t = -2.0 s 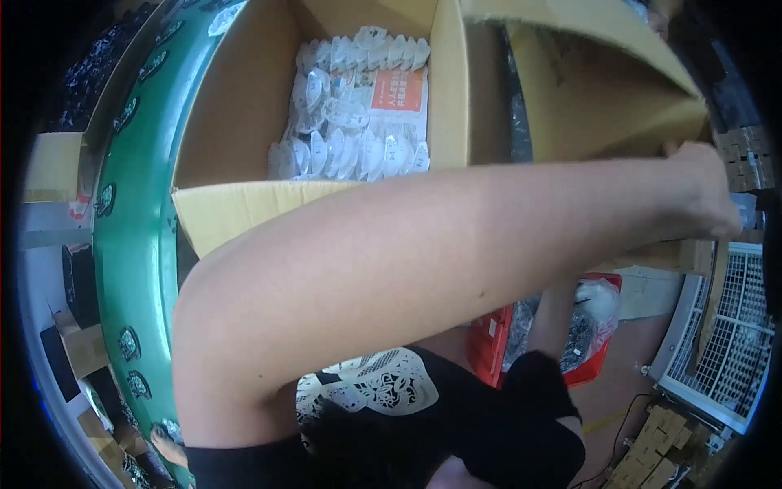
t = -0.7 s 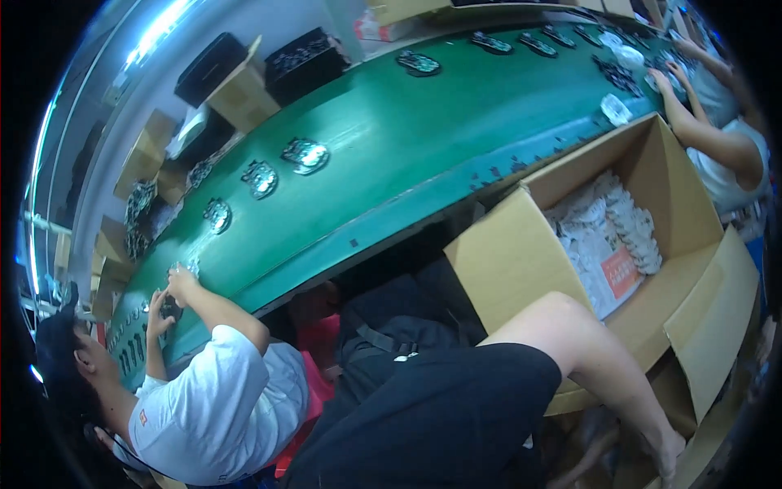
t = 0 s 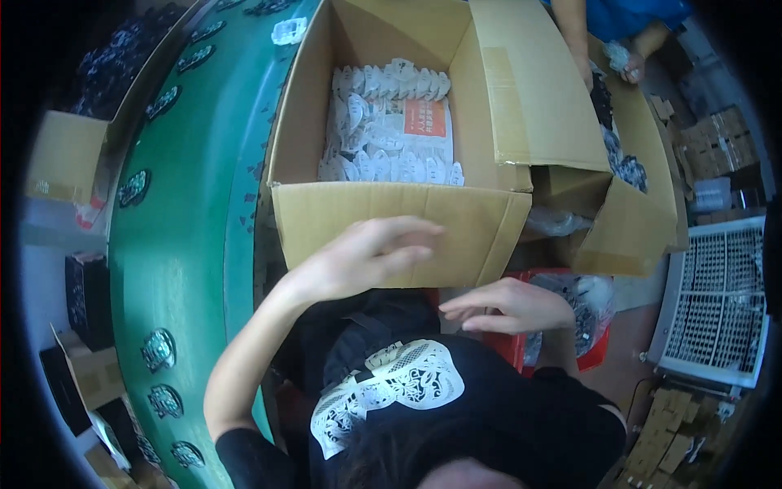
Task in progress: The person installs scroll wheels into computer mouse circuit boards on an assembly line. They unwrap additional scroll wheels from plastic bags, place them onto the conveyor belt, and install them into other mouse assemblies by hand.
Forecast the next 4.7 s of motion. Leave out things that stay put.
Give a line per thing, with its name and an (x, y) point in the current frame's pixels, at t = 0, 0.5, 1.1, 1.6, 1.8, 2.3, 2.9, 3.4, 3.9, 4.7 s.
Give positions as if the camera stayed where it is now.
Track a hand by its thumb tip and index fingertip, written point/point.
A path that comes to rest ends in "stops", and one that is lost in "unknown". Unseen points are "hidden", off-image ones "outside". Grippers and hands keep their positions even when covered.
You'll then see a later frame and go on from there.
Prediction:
mouse base with green circuit board: (159, 350) (159, 350) (159, 350) (159, 350) (159, 350) (159, 350) (159, 350) (145, 349) (185, 341) (169, 348)
handful of black scroll wheels: hidden hidden hidden hidden (54, 263) (206, 434) (200, 431) stops
black scroll wheel: hidden hidden hidden hidden hidden hidden (177, 408) (136, 329) (152, 359) (148, 361)
left hand: (424, 256)/(435, 231) (256, 373)/(267, 356) (159, 379)/(147, 363) (182, 417)/(172, 406) (182, 418)/(165, 415) (220, 420)/(176, 454) (205, 454)/(170, 463) (169, 370)/(135, 361) (214, 365)/(174, 347) (210, 367)/(175, 345)
right hand: (463, 329)/(439, 310) (214, 302)/(203, 293) (95, 303)/(86, 277) (78, 282)/(70, 271) (59, 279)/(54, 261) (214, 440)/(191, 441) (211, 414)/(189, 416) (147, 334)/(141, 339) (157, 341)/(146, 358) (163, 336)/(146, 352)

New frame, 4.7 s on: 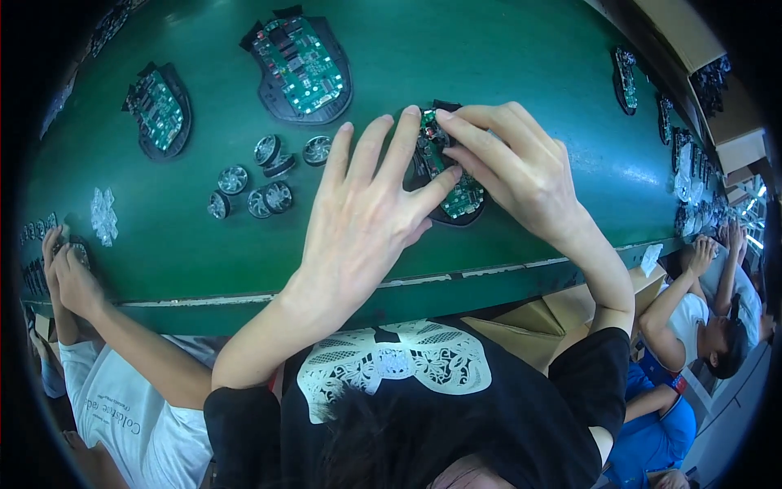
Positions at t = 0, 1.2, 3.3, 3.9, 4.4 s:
mouse base with green circuit board: (450, 171) (451, 175) (464, 166) (609, 71) (609, 71)
mouse base with green circuit board: (298, 66) (298, 66) (298, 66) (298, 66) (389, 78)
black scroll wheel: (440, 134) (444, 141) (498, 126) (614, 25) (614, 25)
black scroll wheel: (316, 149) (316, 149) (316, 149) (316, 149) (504, 121)
left hand: (407, 220)/(447, 173) (404, 231)/(459, 177) (391, 220)/(445, 137) (220, 156)/(212, 84) (370, 121)/(386, 62)
right hand: (462, 152)/(442, 115) (486, 202)/(488, 188) (469, 225)/(498, 159) (469, 174)/(465, 122) (500, 137)/(491, 103)

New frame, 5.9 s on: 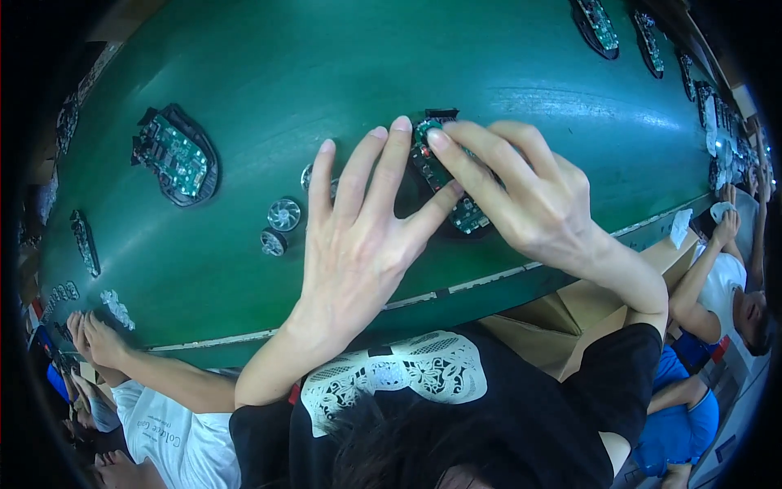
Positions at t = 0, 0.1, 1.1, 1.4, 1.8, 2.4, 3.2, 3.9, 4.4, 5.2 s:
mouse base with green circuit board: (450, 175) (448, 179) (473, 170) (471, 169) (466, 168) (473, 165) (564, 0) stops
mouse base with green circuit board: (176, 154) (176, 154) (176, 154) (176, 154) (176, 154) (176, 154) (225, 106) (332, 162) (339, 168) (324, 169)
black scroll wheel: (436, 144) (434, 146) (461, 140) (458, 139) (446, 141) (454, 138) outside outside outside hidden
black scroll wheel: hidden hidden hidden hidden hidden hidden hidden (406, 154) (274, 150) (230, 165)
left hand: (407, 218)/(443, 186) (406, 220)/(440, 186) (275, 202)/(284, 168) (265, 197)/(271, 167) (256, 196)/(260, 170) (244, 202)/(240, 170) (210, 155)/(180, 97) (305, 224)/(280, 147) (305, 228)/(318, 185) (316, 225)/(328, 183)
right hand: (476, 174)/(435, 132) (471, 164)/(425, 123) (470, 236)/(506, 161) (479, 232)/(496, 164) (484, 232)/(494, 171) (475, 236)/(504, 165) (430, 172)/(399, 141) (435, 156)/(432, 129) (356, 161)/(330, 124) (336, 155)/(272, 120)

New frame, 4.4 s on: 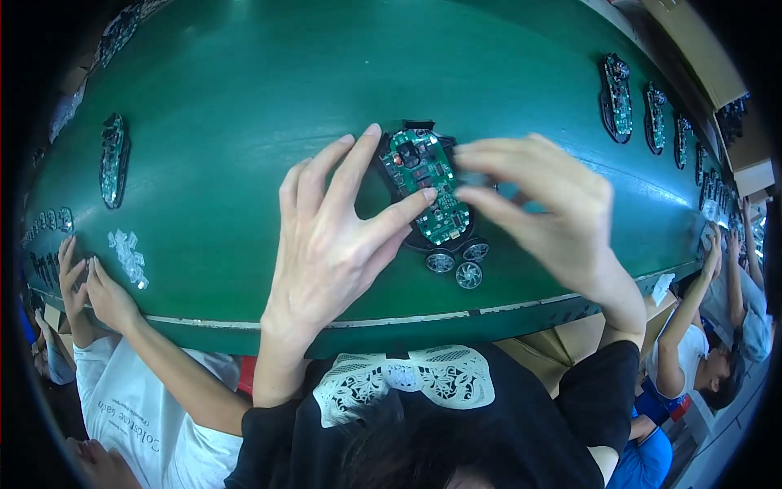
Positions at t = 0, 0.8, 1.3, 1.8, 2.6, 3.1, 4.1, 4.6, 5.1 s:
mouse base with green circuit board: (426, 186) (430, 186) (440, 190) (457, 188) (485, 120) (581, 69) stops
mouse base with green circuit board: (114, 159) (114, 159) (114, 159) (114, 159) (114, 159) (129, 143) (417, 214) (428, 208) (438, 205)
black scroll wheel: (409, 154) (407, 156) (431, 157) (449, 154) (478, 99) (574, 38) stops
left hand: (383, 230)/(417, 196) (394, 230)/(428, 198) (394, 228)/(429, 198) (392, 231)/(433, 191) (224, 146)/(211, 102) (143, 161)/(114, 131) (382, 273)/(415, 211) (405, 274)/(437, 221) (399, 269)/(443, 217)
right hand: (471, 189)/(470, 155) (449, 177)/(421, 129) (458, 187)/(441, 155) (503, 182)/(480, 145) (459, 167)/(456, 133) (600, 126)/(600, 91) (450, 189)/(425, 151) (460, 186)/(435, 149) (453, 194)/(444, 149)

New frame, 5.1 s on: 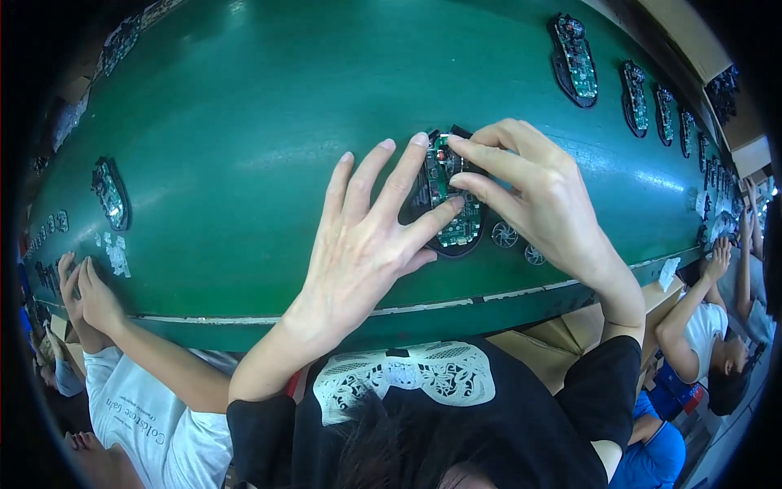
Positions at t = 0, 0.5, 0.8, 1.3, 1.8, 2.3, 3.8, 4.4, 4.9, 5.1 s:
mouse base with green circuit board: (450, 192) (455, 192) (457, 190) (468, 191) (473, 183) (482, 183) (550, 51) stops
mouse base with green circuit board: (111, 193) (111, 193) (111, 193) (111, 193) (111, 193) (111, 193) (127, 177) (423, 190) (435, 198) (436, 196)
black scroll wheel: (451, 160) (457, 155) (463, 157) (470, 158) (467, 160) (477, 158) (544, 21) stops
black scroll wheel: (566, 159) (566, 159) (566, 159) (566, 159) (566, 159) (566, 159) (566, 159) (576, 165) (422, 160) (422, 159)
left hand: (413, 254)/(454, 203) (420, 254)/(459, 206) (417, 252)/(454, 204) (423, 254)/(456, 200) (445, 252)/(464, 198) (453, 249)/(482, 201) (137, 191)/(111, 171) (417, 261)/(440, 182) (393, 262)/(432, 202) (397, 262)/(434, 207)
right hand: (463, 181)/(453, 139) (473, 179)/(461, 137) (484, 194)/(469, 148) (515, 204)/(488, 163) (497, 228)/(512, 214) (503, 224)/(511, 216) (558, 94)/(571, 67) (573, 182)/(564, 154) (454, 190)/(419, 154) (450, 185)/(408, 137)

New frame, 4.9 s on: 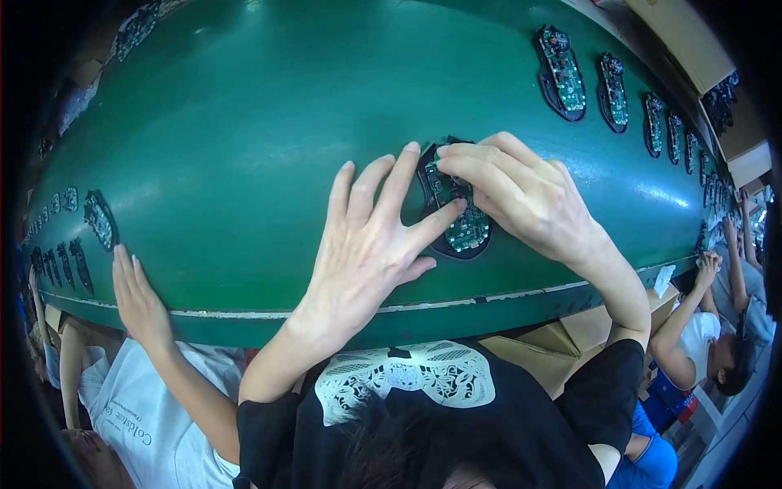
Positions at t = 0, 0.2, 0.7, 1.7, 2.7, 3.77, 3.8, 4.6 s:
mouse base with green circuit board: (456, 199) (457, 197) (463, 197) (463, 206) (471, 203) (537, 66) stops
mouse base with green circuit board: (100, 220) (100, 220) (100, 220) (100, 220) (100, 220) (380, 203) (387, 209) (345, 198)
handful of black scroll wheels: (584, 237) (584, 237) (584, 237) (584, 237) (584, 237) (602, 225) (601, 228) (476, 187)
black scroll wheel: (450, 164) (449, 164) (456, 168) (447, 187) (457, 179) (527, 37) stops
left hand: (411, 257)/(453, 203) (415, 258)/(454, 208) (421, 257)/(458, 207) (421, 265)/(454, 222) (426, 261)/(477, 215) (380, 247)/(378, 171) (394, 253)/(399, 176) (339, 268)/(358, 196)
right hand: (473, 193)/(447, 158) (470, 188)/(439, 143) (479, 183)/(462, 146) (486, 241)/(496, 231) (489, 245)/(496, 229) (599, 213)/(626, 183) (592, 222)/(620, 190) (487, 185)/(479, 139)

